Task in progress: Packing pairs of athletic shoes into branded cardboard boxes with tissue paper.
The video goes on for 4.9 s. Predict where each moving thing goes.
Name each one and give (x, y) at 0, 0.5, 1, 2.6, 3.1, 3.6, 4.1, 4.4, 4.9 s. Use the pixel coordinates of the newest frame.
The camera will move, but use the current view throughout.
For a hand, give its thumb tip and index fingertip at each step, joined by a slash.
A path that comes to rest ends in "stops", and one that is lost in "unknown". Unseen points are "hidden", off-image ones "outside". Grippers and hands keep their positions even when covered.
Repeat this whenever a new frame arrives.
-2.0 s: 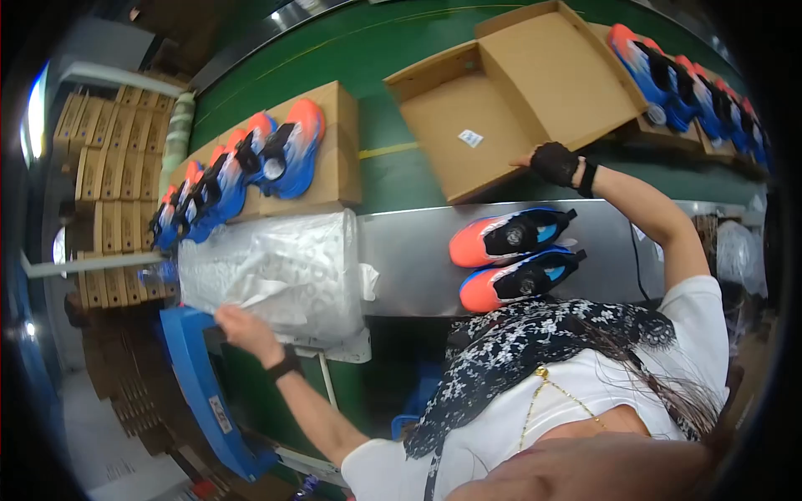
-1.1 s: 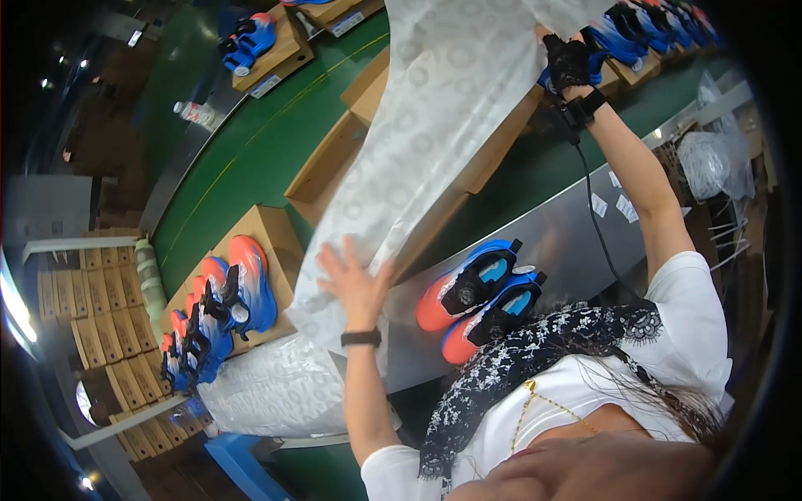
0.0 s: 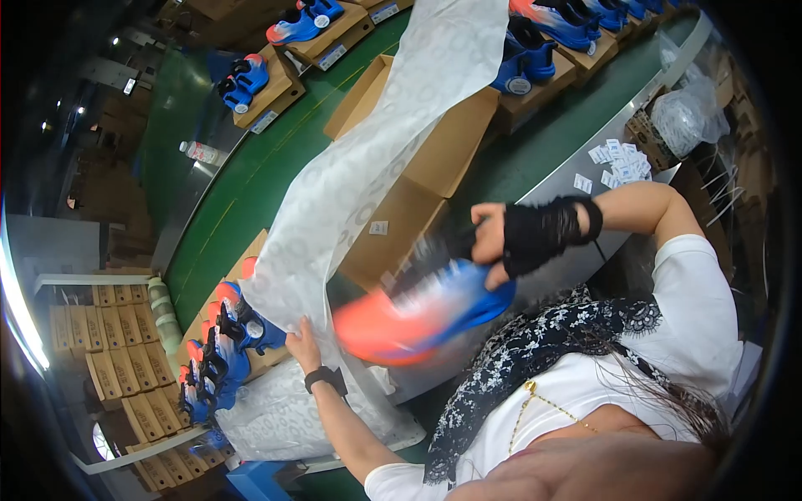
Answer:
brown cardboard shoe box: (407, 182) (407, 182) (407, 182) (412, 138) (383, 173) (356, 199) (331, 315) (307, 471) outside
white patterned tissue sheet: (376, 163) (359, 223) (375, 163) (405, 143) hidden hidden hidden hidden hidden
coral and blue sneaker: (424, 307) (401, 147) hidden hidden hidden hidden hidden hidden hidden
coral and blue sneaker: (466, 279) (466, 279) (466, 279) (381, 179) hidden hidden hidden hidden hidden
coral and blue sneaker: (511, 65) (511, 65) (511, 65) (511, 65) (511, 65) (511, 65) (511, 65) (448, 75) (438, 121)
coral and blue sneaker: (536, 50) (536, 50) (536, 50) (536, 50) (536, 50) (536, 50) (536, 50) (489, 59) (456, 80)
left hand: (304, 318)/(305, 319) (299, 332)/(301, 334) (330, 218)/(341, 207) (390, 184)/(410, 187) (317, 264)/(336, 260) (371, 240)/(380, 241) (366, 388)/(351, 379) (339, 487)/(339, 465) (372, 380)/(363, 376)
right hand: (494, 276)/(494, 268) (424, 155)/(425, 155) (398, 261)/(387, 254) (485, 171)/(484, 136) (447, 222)/(418, 217) (452, 216)/(424, 216) (470, 170)/(452, 149) (464, 73)/(462, 48) (490, 110)/(491, 97)

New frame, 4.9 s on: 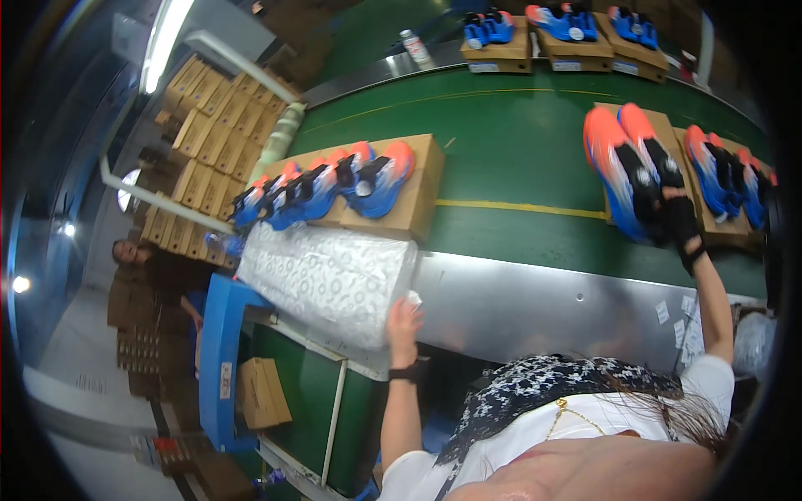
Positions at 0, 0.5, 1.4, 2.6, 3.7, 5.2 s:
brown cardboard shoe box: (645, 169) (645, 169) (607, 167) (580, 204) stops
white patterned tissue sheet: hidden hidden hidden (328, 287) (417, 211) (542, 156)
coral and blue sneaker: (619, 173) (547, 342) (555, 344) stops
coral and blue sneaker: (652, 157) (555, 300) (567, 302) stops
left hand: (408, 307)/(402, 299) (561, 283)/(558, 278) (578, 254)/(566, 216) (362, 299)/(357, 302) (469, 227)/(448, 208) (400, 263)/(402, 253)
right hand: (656, 201)/(663, 193) (587, 325)/(591, 318) (643, 249)/(660, 210) (695, 326)/(700, 319) (502, 242)/(495, 224) (700, 145)/(699, 140)

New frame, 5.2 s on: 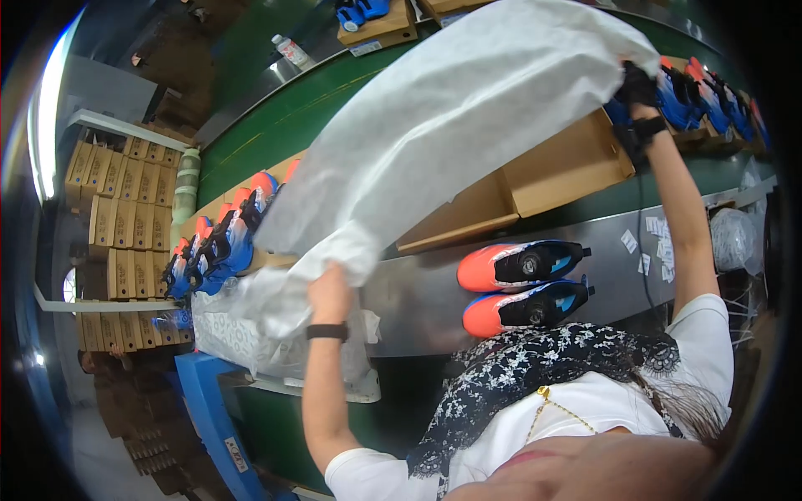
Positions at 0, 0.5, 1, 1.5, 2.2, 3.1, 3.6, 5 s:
brown cardboard shoe box: (514, 188) (514, 188) (514, 188) (514, 188) (472, 149) (460, 153) (460, 146) (284, 268)
white patterned tissue sheet: (451, 125) (528, 121) (520, 134) (514, 131) (481, 141) (475, 147) (475, 147) hidden
coral and blue sneaker: (526, 309) (526, 309) (523, 312) (459, 159) hidden hidden hidden hidden
coral and blue sneaker: (520, 266) (520, 266) (520, 266) (520, 266) (520, 266) (421, 149) hidden hidden
left hand: (341, 285)/(339, 274) (352, 216)/(359, 245) (384, 219)/(384, 214) (356, 217)/(351, 212) (466, 208)/(453, 207) (418, 153)/(423, 152) (373, 195)/(393, 195) (286, 397)/(285, 383)
right hand: (619, 65)/(617, 60) (698, 123)/(697, 116) (561, 324)/(566, 313) (476, 171)/(479, 162) (582, 189)/(581, 174) (538, 206)/(528, 201) (551, 190)/(531, 161) (684, 322)/(648, 267)

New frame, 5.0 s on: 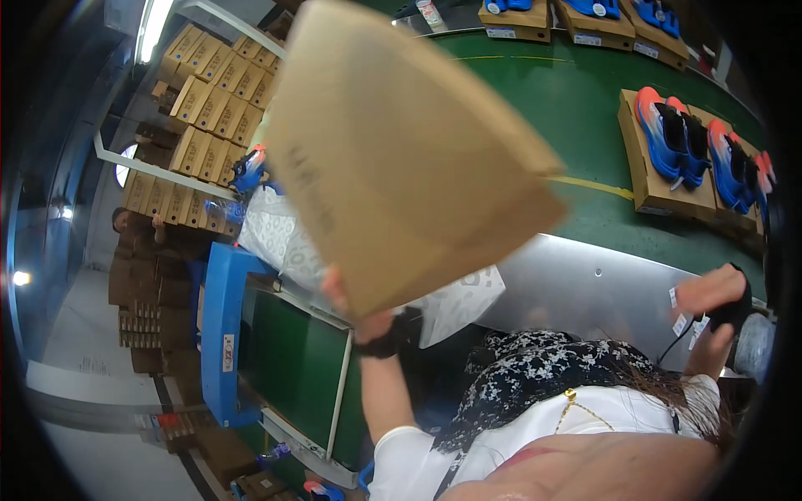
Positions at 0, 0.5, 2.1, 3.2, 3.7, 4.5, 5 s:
brown cardboard shoe box: (401, 163) (296, 337) (296, 337) (296, 337) hidden hidden hidden
brown cardboard shoe box: (667, 163) (667, 163) (669, 153) (605, 139) (634, 166) (599, 150) (599, 150)
white patterned tissue sheet: (432, 301) (432, 301) (468, 224) (468, 147) (533, 131) (504, 129) (528, 107)
left hand: (340, 282)/(347, 269) (330, 313)/(352, 304) (534, 262)/(529, 257) (545, 197)/(528, 182) (529, 191)/(526, 172) (508, 164)/(503, 140) (536, 161)/(553, 142)
right hand: (709, 334)/(693, 269) (678, 243)/(672, 207) (637, 207)/(632, 195) (702, 192)/(710, 175) (717, 225)/(714, 215) (664, 255)/(665, 250) (598, 133)/(628, 102)

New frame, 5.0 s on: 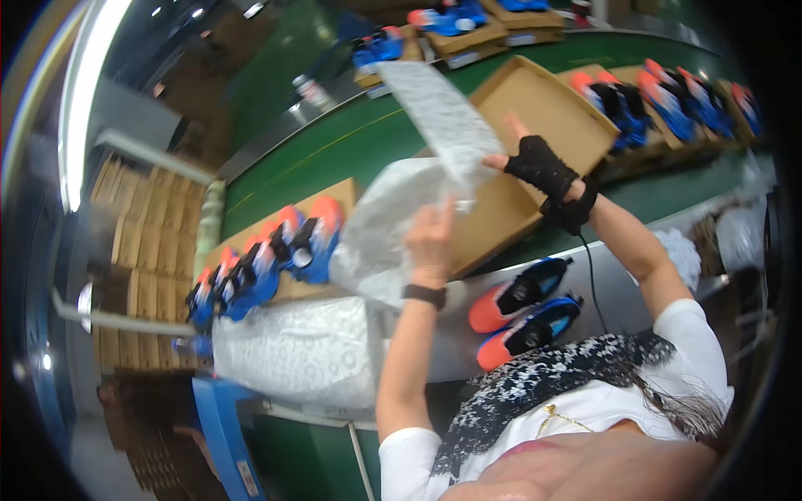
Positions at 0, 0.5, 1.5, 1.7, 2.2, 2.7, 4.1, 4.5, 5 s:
brown cardboard shoe box: (514, 169) (514, 169) (514, 169) (514, 169) (514, 169) (514, 169) (502, 166) (457, 199) (478, 278)
white patterned tissue sheet: (414, 182) (452, 181) (510, 149) (492, 166) (477, 179) (480, 148) (494, 166) hidden hidden
coral and blue sneaker: (529, 333) (529, 333) (529, 333) (528, 333) (475, 179) hidden hidden hidden hidden
coral and blue sneaker: (518, 294) (518, 294) (518, 294) (518, 294) (518, 294) (518, 294) (482, 179) hidden hidden
left hand: (447, 219)/(456, 195) (483, 233)/(456, 202) (432, 238)/(433, 235) (415, 250)/(415, 249) (373, 264)/(371, 258) (472, 214)/(459, 195) (462, 196)/(474, 202) (459, 266)/(454, 261) (426, 345)/(456, 333)
right hand: (494, 165)/(515, 114) (505, 105)/(502, 91) (580, 331)/(582, 328) (558, 317)/(556, 319) (486, 193)/(476, 162) (537, 182)/(536, 165) (544, 240)/(546, 213) (517, 231)/(493, 212) (526, 332)/(502, 323)

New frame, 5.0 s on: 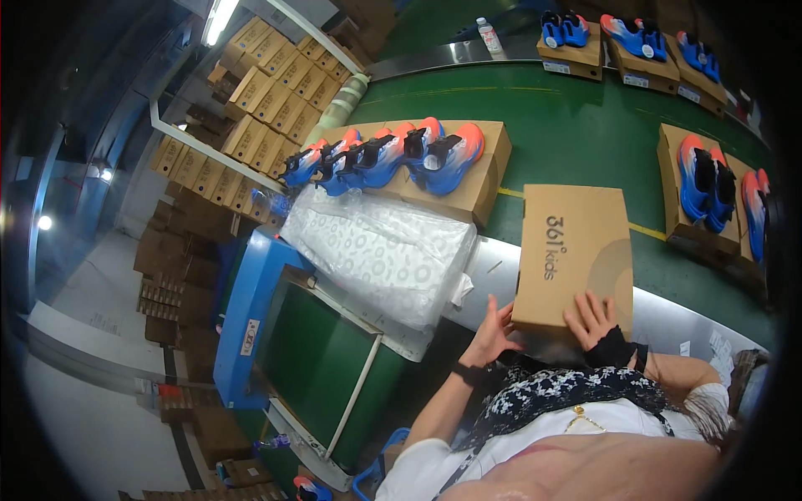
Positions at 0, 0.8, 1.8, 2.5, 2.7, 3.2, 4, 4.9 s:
brown cardboard shoe box: (574, 259) (544, 304) (540, 292) (324, 329) (287, 360) (200, 363) hidden hidden
coral and blue sneaker: (694, 178) (694, 178) (694, 178) (694, 178) (694, 178) (694, 178) (662, 176) (583, 354)
coral and blue sneaker: (719, 188) (719, 188) (719, 188) (719, 188) (719, 188) (719, 188) (690, 189) (619, 329)
left hand: (496, 297)/(523, 302) (489, 334)/(492, 322) (491, 315)/(504, 303) (315, 384)/(326, 365) (291, 379)/(300, 378) (247, 423)/(240, 409) (538, 295)/(540, 298) (613, 178)/(596, 173)
right hand: (582, 335)/(569, 313) (584, 282)/(577, 247) (543, 243)/(555, 226) (467, 282)/(456, 241) (465, 336)/(466, 301) (481, 381)/(488, 350) (675, 178)/(684, 165) (601, 374)/(606, 361)

